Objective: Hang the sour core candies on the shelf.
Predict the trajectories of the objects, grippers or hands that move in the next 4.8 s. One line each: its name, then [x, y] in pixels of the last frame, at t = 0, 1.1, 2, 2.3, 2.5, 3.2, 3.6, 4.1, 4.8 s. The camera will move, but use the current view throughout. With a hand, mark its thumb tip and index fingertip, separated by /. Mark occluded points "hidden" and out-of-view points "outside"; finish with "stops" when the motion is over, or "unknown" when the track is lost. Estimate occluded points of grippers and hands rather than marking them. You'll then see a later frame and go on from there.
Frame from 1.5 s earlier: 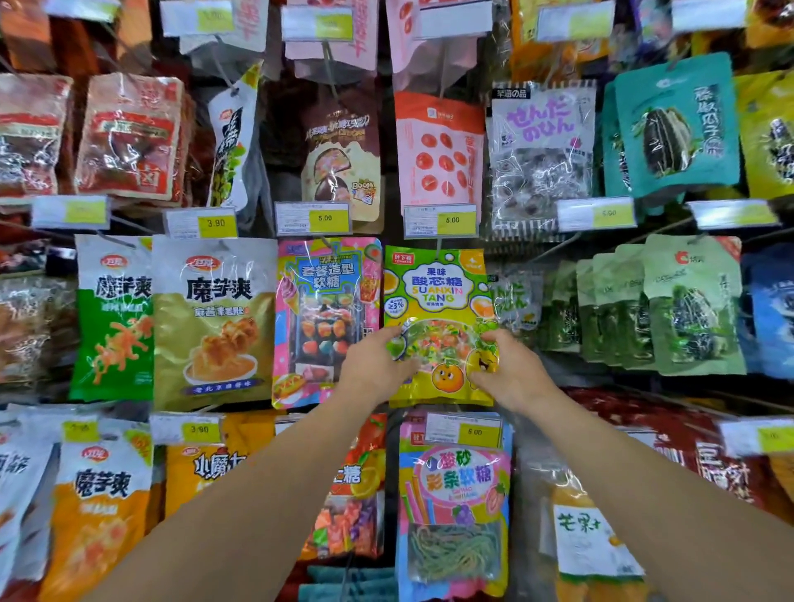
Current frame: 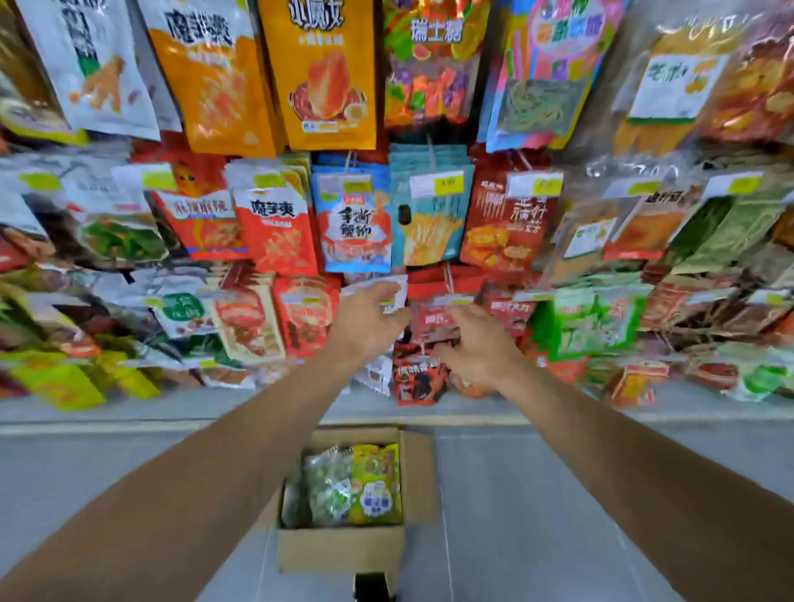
yellow-green sour core candy bag: [375, 484] [375, 484] [369, 477] [348, 472] [332, 458] [300, 398] [374, 359] [517, 169] outside
left hand: [410, 314]/[400, 292] [314, 485]/[311, 478] [357, 495]/[357, 496] [329, 475]/[338, 468] [308, 456]/[323, 453] [267, 383]/[249, 360] [335, 378]/[334, 375] [484, 181]/[479, 182] outside
right hand: [433, 348]/[447, 314] [344, 488]/[352, 475] [374, 504]/[382, 486] [358, 473]/[364, 439] [341, 462]/[341, 435] [310, 411]/[315, 418] [379, 379]/[398, 370] [574, 170]/[568, 163] outside

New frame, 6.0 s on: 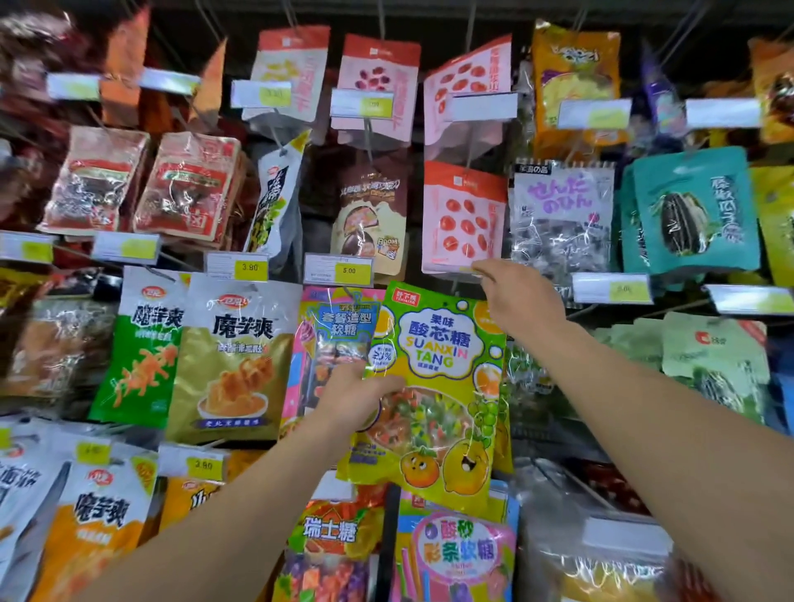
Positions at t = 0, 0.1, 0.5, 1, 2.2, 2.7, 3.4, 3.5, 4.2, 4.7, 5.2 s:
yellow-green sour core candy bag: [431, 387] [436, 385] [453, 378] [452, 386] [451, 383] [453, 381] [458, 375] [456, 375] [453, 380] [459, 384] [459, 384]
left hand: [412, 368]/[392, 361] [416, 362]/[402, 353] [427, 350]/[416, 358] [430, 368]/[393, 368] [405, 445]/[399, 403] [417, 458]/[428, 415] [439, 441]/[426, 388] [438, 438]/[424, 390] [432, 418]/[412, 372] [383, 462]/[378, 417] outside
right hand: [485, 277]/[472, 263] [487, 274]/[474, 262] [489, 273]/[477, 272] [481, 385]/[506, 341] [476, 449]/[494, 404] [499, 451]/[506, 466] [508, 454]/[509, 457] [499, 446]/[508, 448] [481, 441]/[512, 414] [431, 490]/[461, 443] outside

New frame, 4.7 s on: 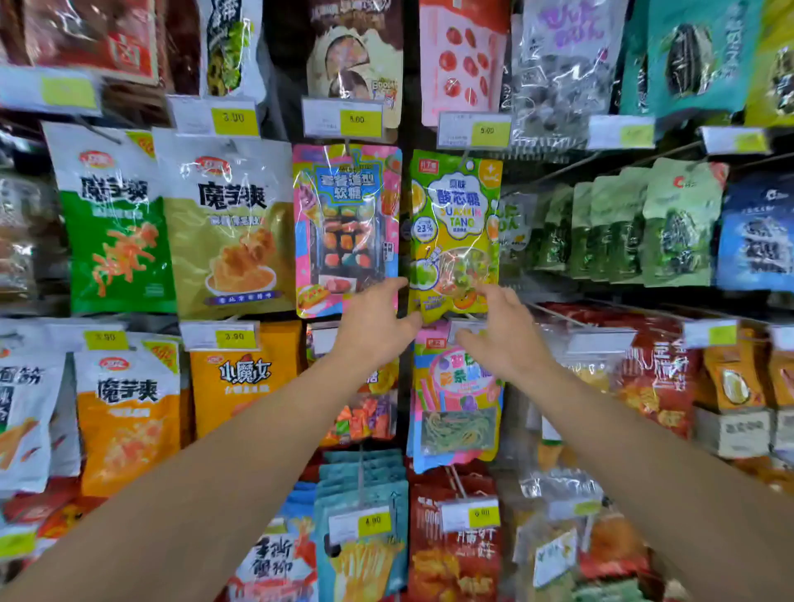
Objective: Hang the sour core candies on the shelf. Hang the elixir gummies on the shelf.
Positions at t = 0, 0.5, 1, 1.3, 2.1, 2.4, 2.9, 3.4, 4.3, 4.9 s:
left hand: [418, 314]/[403, 278] [340, 588]/[327, 530] outside outside outside outside outside outside outside outside
right hand: [458, 333]/[477, 294] outside/[390, 550] outside outside outside outside outside outside outside outside

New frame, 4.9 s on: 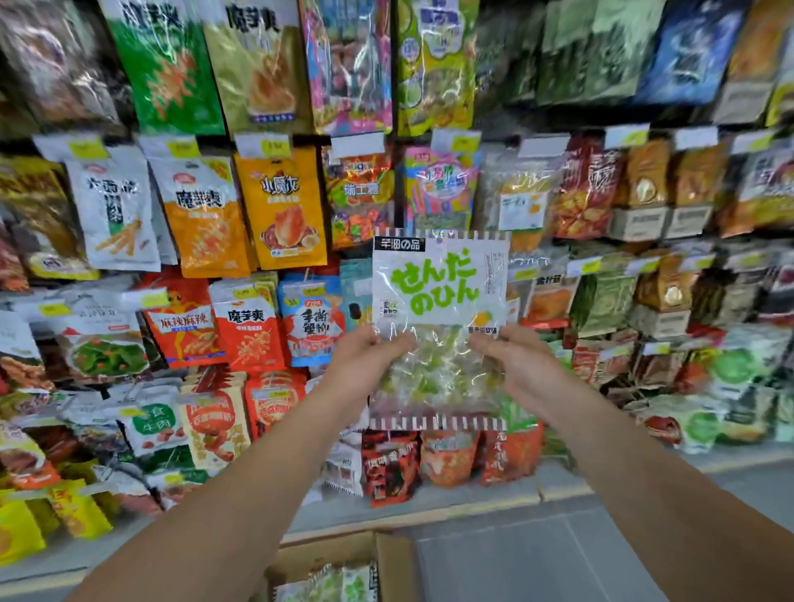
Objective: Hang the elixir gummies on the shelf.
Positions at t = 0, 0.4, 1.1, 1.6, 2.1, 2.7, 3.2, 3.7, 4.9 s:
white and green gummy bag: [439, 329] [503, 189] [522, 96] [548, 48] [561, 42] [559, 48] [567, 45] [557, 36] [550, 45]
left hand: [415, 335]/[391, 350] [478, 201]/[475, 203] [509, 89]/[505, 91] [525, 43]/[522, 46] [540, 29]/[533, 33] [555, 30]/[511, 54] [540, 57]/[522, 58] [523, 82]/[509, 58] [486, 240]/[465, 231]
right hand: [463, 335]/[476, 328] [529, 199]/[545, 196] [554, 73]/[574, 40] outside outside outside [570, 81]/[588, 37] [562, 61]/[569, 44] [503, 251]/[511, 224]

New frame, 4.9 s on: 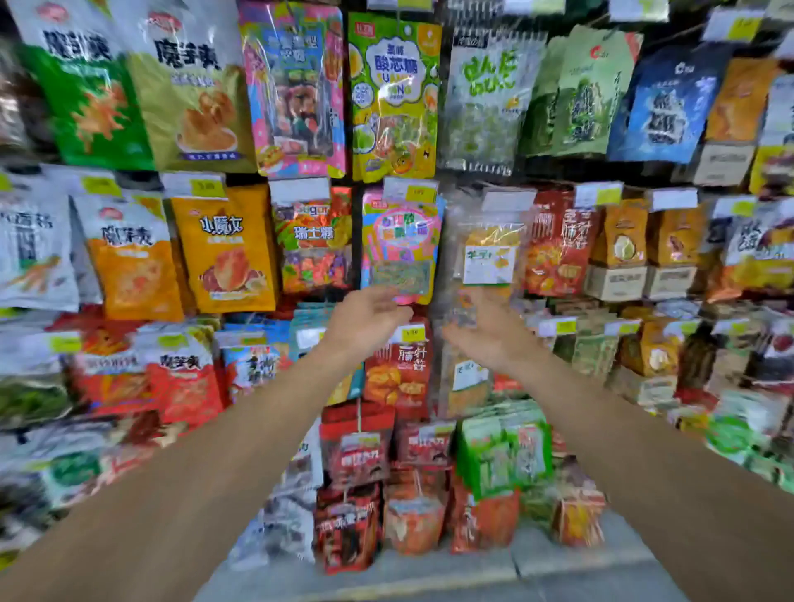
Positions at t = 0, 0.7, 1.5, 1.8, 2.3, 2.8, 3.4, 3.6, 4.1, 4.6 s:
white and green gummy bag: hidden outside outside outside outside outside outside [149, 596] [236, 494] [368, 401]
left hand: [417, 314]/[401, 299] outside/[201, 593] outside outside outside outside [127, 597]/[162, 571] [110, 561]/[140, 550] [176, 477]/[163, 430] [322, 423]/[315, 433]
right hand: [440, 327]/[454, 293] outside/[276, 595] outside outside outside outside [157, 598]/[175, 558] [145, 576]/[153, 567] [224, 518]/[233, 524] [371, 439]/[405, 417]

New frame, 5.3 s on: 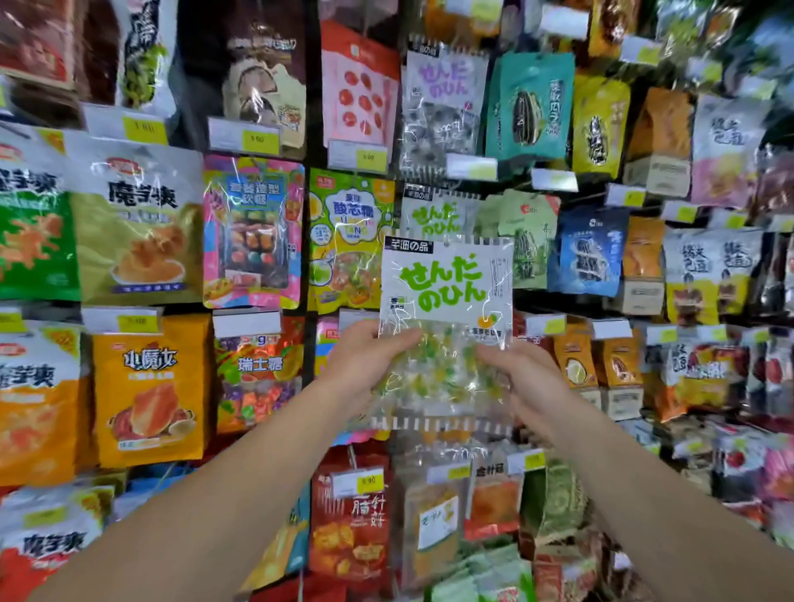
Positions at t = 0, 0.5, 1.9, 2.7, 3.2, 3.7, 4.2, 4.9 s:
white and green gummy bag: [444, 335] [459, 283] [446, 247] [450, 250] [447, 252] [451, 266] [455, 245] [446, 249]
price tag holder with yellow label: [471, 168] [471, 168] [479, 152] [479, 153] [478, 153] [477, 155] [477, 154] [481, 171]
left hand: [430, 331]/[415, 333] [448, 272]/[427, 271] [449, 231]/[427, 242] [449, 229]/[425, 232] [446, 232]/[418, 234] [456, 241]/[420, 232] [457, 224]/[433, 226] [452, 232]/[427, 238]
right hand: [467, 346]/[477, 355] [484, 285]/[494, 281] [498, 147]/[490, 148] [497, 150]/[491, 151] [497, 150]/[490, 151] [497, 151]/[491, 151] [497, 150]/[489, 151] [490, 199]/[487, 181]

